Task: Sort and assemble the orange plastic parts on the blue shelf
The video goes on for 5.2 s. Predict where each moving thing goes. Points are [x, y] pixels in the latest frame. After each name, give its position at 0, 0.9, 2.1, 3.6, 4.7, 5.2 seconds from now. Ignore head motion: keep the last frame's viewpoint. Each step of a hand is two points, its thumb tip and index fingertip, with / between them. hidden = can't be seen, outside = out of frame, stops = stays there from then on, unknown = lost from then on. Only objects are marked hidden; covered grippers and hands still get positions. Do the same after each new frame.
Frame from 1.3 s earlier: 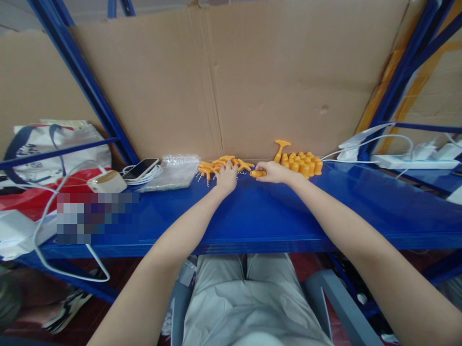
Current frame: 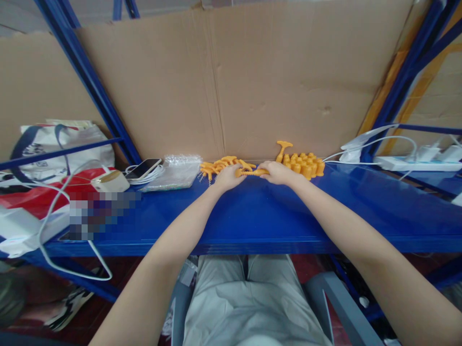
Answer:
right hand: [262, 175]/[256, 172] [260, 170]/[259, 169] [260, 168]/[264, 173] [257, 168]/[260, 172] [259, 162]/[265, 169] [257, 166]/[259, 173]

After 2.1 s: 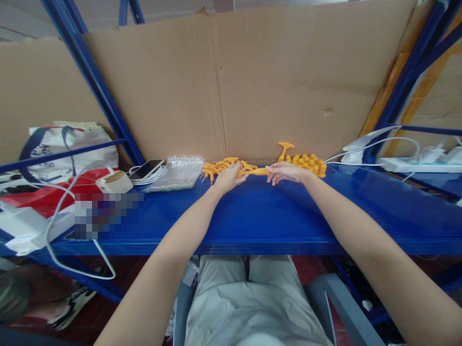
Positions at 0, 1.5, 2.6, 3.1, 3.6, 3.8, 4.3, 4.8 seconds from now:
left hand: [246, 175]/[241, 170] [249, 175]/[246, 170] [250, 173]/[246, 169] [248, 175]/[243, 171] [248, 174]/[243, 170] [249, 174]/[243, 169] [248, 174]/[244, 170] [251, 176]/[250, 167]
right hand: [262, 169]/[266, 173] [259, 168]/[262, 173] [261, 163]/[267, 170] [259, 167]/[261, 173] [261, 168]/[262, 173] [261, 167]/[262, 173] [262, 167]/[263, 174] [254, 177]/[254, 177]

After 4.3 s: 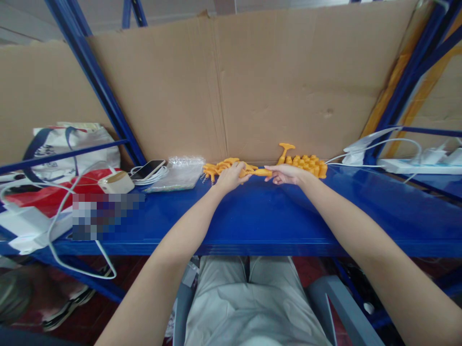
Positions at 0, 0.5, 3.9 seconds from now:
orange T-handle corkscrew: [248, 173] [251, 175] [277, 149]
orange plastic sleeve: [264, 173] [262, 176] [273, 161]
right hand: [262, 168]/[263, 175] [254, 178]/[254, 178] unknown

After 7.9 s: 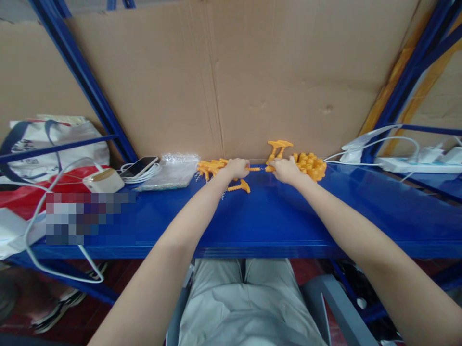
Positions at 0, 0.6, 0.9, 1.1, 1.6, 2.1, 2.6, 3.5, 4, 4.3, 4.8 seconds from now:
orange plastic sleeve: [269, 169] [259, 170] stops
right hand: [274, 169]/[267, 167] [259, 172]/[252, 166] [260, 172]/[253, 166] [260, 174]/[253, 168] [257, 176]/[250, 169] [261, 168]/[258, 168] [260, 167]/[260, 172] [261, 173]/[262, 167] [258, 163]/[263, 175] [259, 172]/[262, 169] [260, 160]/[263, 177]

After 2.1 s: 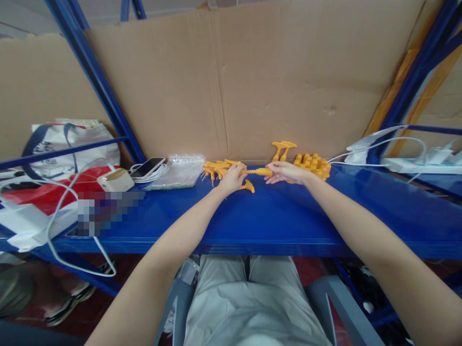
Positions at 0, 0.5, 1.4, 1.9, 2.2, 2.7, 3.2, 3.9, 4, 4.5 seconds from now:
right hand: [265, 168]/[262, 168] [264, 167]/[264, 172] [265, 173]/[266, 167] [262, 163]/[267, 175] [264, 173]/[266, 169] [264, 161]/[267, 177] [261, 163]/[266, 174] [262, 164]/[265, 173] [262, 163]/[264, 175] [264, 163]/[265, 179]

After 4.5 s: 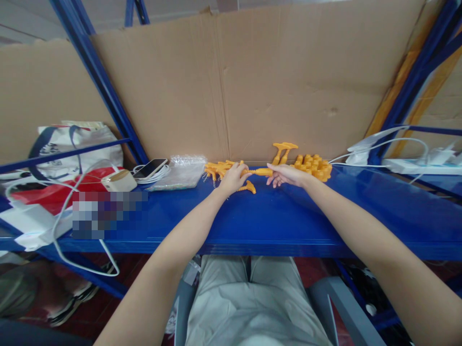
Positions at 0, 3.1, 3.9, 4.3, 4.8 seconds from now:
orange T-handle corkscrew: [249, 172] [279, 148] [269, 148] [266, 154] [266, 165]
orange plastic sleeve: [264, 172] [271, 161] [264, 162] [271, 171] [274, 173]
left hand: [250, 173]/[248, 171] [247, 179]/[253, 177] [247, 180]/[252, 178] [247, 180]/[252, 179] [247, 180]/[250, 182]
right hand: [265, 164]/[267, 180] [274, 158]/[276, 157] [266, 160]/[263, 154] [267, 161]/[263, 161] [269, 164]/[267, 169]

